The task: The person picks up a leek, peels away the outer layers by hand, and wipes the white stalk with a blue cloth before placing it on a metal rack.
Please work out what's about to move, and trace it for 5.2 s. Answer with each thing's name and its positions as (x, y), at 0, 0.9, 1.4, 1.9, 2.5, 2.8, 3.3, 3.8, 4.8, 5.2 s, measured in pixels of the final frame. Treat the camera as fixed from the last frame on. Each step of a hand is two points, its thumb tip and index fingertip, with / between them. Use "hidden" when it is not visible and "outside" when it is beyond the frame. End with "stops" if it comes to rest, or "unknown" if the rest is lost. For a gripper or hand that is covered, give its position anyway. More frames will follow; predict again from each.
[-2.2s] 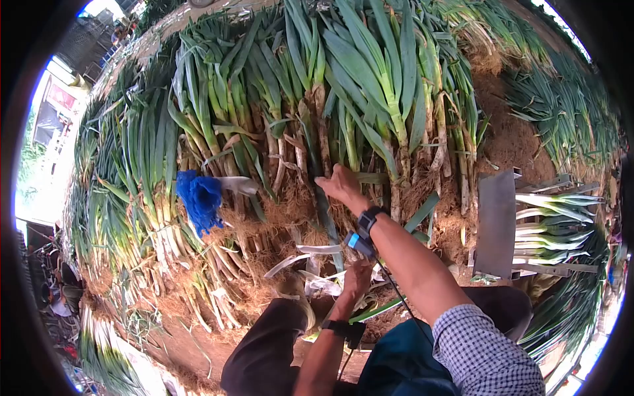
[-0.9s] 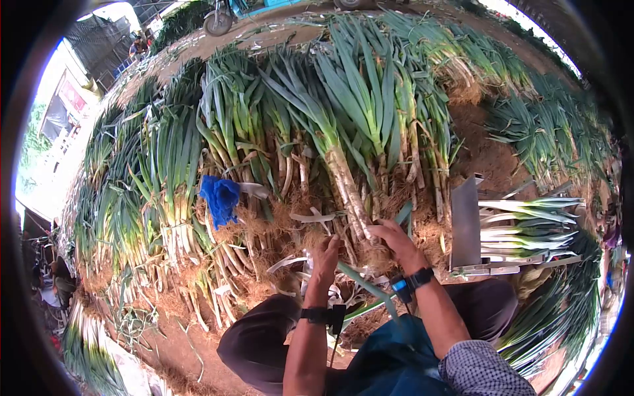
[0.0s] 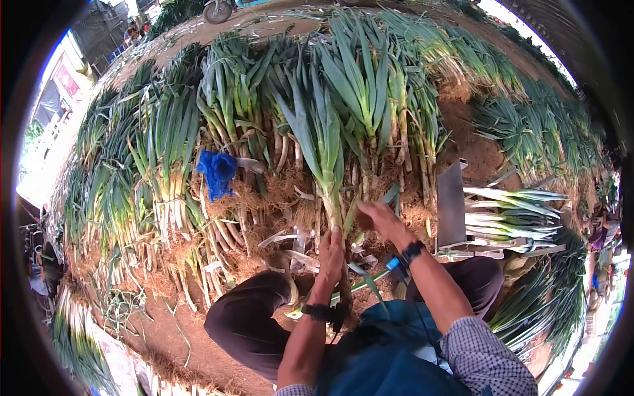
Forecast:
leek with white stalk and green leaves: (329, 188) (333, 194) (385, 166) (412, 190) (427, 181) (442, 165) (437, 176) (452, 170) (462, 167) (457, 169)
left hand: (336, 227)/(342, 235) (336, 247)/(346, 257) (372, 220)/(374, 215) (400, 203)/(404, 205) (364, 182)/(379, 189) (338, 221)/(343, 229) (420, 196)/(414, 187) (424, 260)/(422, 259) (393, 244)/(389, 229) (398, 251)/(389, 236)
right hand: (358, 204)/(355, 211) (381, 191)/(369, 183) (389, 155)/(380, 134) (397, 190)/(397, 169) (449, 162)/(437, 144) (478, 142)/(463, 135) (442, 166)/(448, 153) (458, 140)/(454, 138) (490, 144)/(477, 143) (470, 144)/(467, 140)

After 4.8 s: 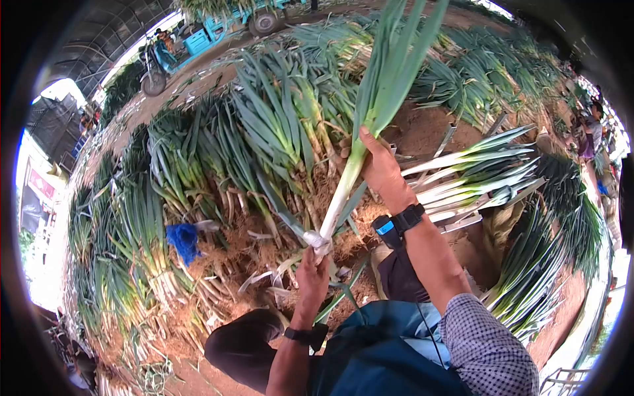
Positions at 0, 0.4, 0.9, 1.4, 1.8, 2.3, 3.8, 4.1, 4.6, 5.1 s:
leek with white stalk and green leaves: (355, 163) (353, 166) (350, 171) (382, 142) (365, 137) (377, 147) (390, 157) (392, 156) (394, 149) (400, 149)
left hand: (326, 257)/(317, 245) (330, 263)/(321, 251) (325, 245)/(320, 251) (280, 310)/(276, 301) (335, 229)/(309, 213) (318, 248)/(316, 251) (323, 253)/(318, 240) (325, 259)/(322, 256) (311, 286)/(308, 277) (316, 252)/(321, 252)
right hand: (364, 129)/(356, 134) (350, 139)/(352, 134) (348, 120)/(347, 126) (405, 95)/(401, 102) (380, 98)/(379, 107) (400, 101)/(398, 107) (411, 103)/(409, 106) (410, 104)/(408, 107) (419, 103)/(419, 107) (425, 108)/(424, 112)

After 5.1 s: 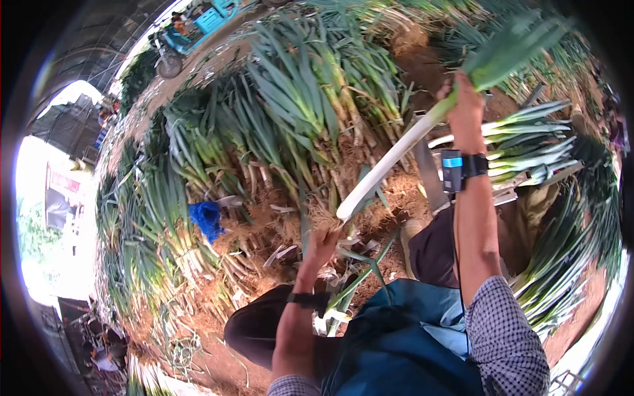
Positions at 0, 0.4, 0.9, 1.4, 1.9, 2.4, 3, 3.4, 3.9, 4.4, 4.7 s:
leek with white stalk and green leaves: (432, 117) (415, 129) (423, 126) (405, 111) (392, 128) (385, 127) (370, 132) (362, 131) (358, 137) (367, 134) (373, 135)
left hand: (340, 230)/(345, 229) (341, 257)/(340, 255) (315, 269)/(311, 261) (351, 250)/(353, 247) (343, 260)/(341, 252) (338, 217)/(334, 201) (359, 234)/(355, 233) (348, 234)/(337, 238) (343, 238)/(331, 235) (354, 255)/(356, 244) (365, 257)/(365, 245)
right hand: (459, 71)/(457, 76) (426, 79)/(426, 85) (437, 76)/(440, 82) (434, 66)/(413, 68) (422, 79)/(401, 82) (413, 87)/(388, 86) (391, 113)/(378, 106) (376, 130)/(361, 117) (369, 140)/(355, 126) (387, 106)/(360, 108) (358, 129)/(350, 140)

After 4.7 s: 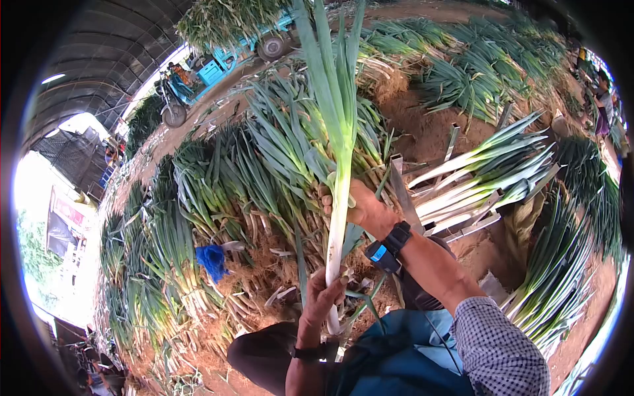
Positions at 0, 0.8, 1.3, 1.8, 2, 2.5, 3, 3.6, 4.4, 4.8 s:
leek with white stalk and green leaves: (343, 180) (352, 204) (357, 193) (394, 169) (403, 165) (410, 156) (414, 170) (402, 155) (357, 188) (362, 187)
left hand: (344, 279)/(345, 270) (359, 280)/(351, 271) (348, 238)/(345, 242) (314, 301)/(310, 303) (291, 310)/(287, 314) (308, 280)/(283, 247) (339, 278)/(341, 264) (323, 272)/(306, 247) (347, 218)/(337, 206) (354, 221)/(346, 220)
right hand: (332, 176)/(325, 186) (350, 171)/(340, 185) (347, 157)/(345, 170) (403, 119)/(400, 130) (426, 114)/(420, 124) (440, 115)/(433, 127) (427, 123)/(426, 132) (417, 117)/(412, 129) (364, 142)/(354, 147) (365, 144)/(355, 147)

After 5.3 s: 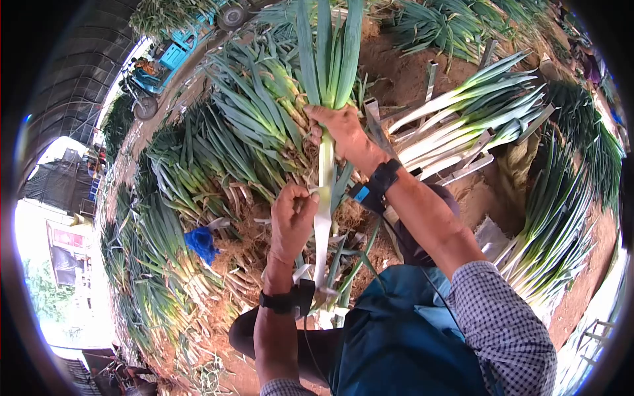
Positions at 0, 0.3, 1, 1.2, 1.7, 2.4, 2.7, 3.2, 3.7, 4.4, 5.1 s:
leek with white stalk and green leaves: (326, 153) (338, 146) (339, 144) (363, 127) (378, 110) (363, 117) (366, 115) (355, 118) (360, 113) (361, 111) (365, 110)
left hand: (314, 198)/(305, 199) (284, 253)/(278, 251) (316, 235)/(310, 230) (307, 256)/(306, 251) (299, 221)/(283, 207) (329, 218)/(328, 215) (307, 228)/(312, 231) (301, 223)/(292, 209) (334, 234)/(324, 226) (338, 225)/(324, 219) (336, 222)/(325, 215)
right hand: (309, 109)/(310, 115) (326, 96)/(327, 102) (321, 95)/(327, 101) (352, 76)/(357, 84) (384, 55)/(384, 61) (355, 60)/(362, 69) (369, 55)/(371, 61) (365, 58)/(365, 64) (363, 58)/(361, 61) (360, 60)/(363, 64) (364, 61)/(369, 65)

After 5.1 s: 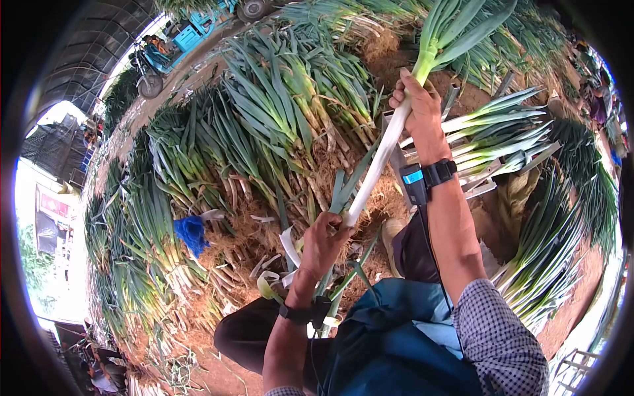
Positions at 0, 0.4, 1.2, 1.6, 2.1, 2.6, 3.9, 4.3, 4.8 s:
leek with white stalk and green leaves: (398, 121) (386, 122) (391, 119) (390, 123) (396, 122) (402, 117) (407, 132) (405, 133) (404, 137)
left hand: (349, 230)/(337, 221) (351, 226)/(339, 223) (349, 232)/(347, 220) (352, 237)/(355, 224) (352, 228)/(351, 224) (340, 228)/(347, 224) (341, 248)/(337, 237) (345, 242)/(343, 234) (304, 244)/(298, 232)
right hand: (405, 72)/(408, 78) (393, 71)/(395, 77) (407, 71)/(404, 72) (404, 72)/(403, 76) (414, 70)/(412, 75) (432, 64)/(413, 62) (421, 80)/(410, 68) (417, 77)/(406, 67) (422, 78)/(416, 70)

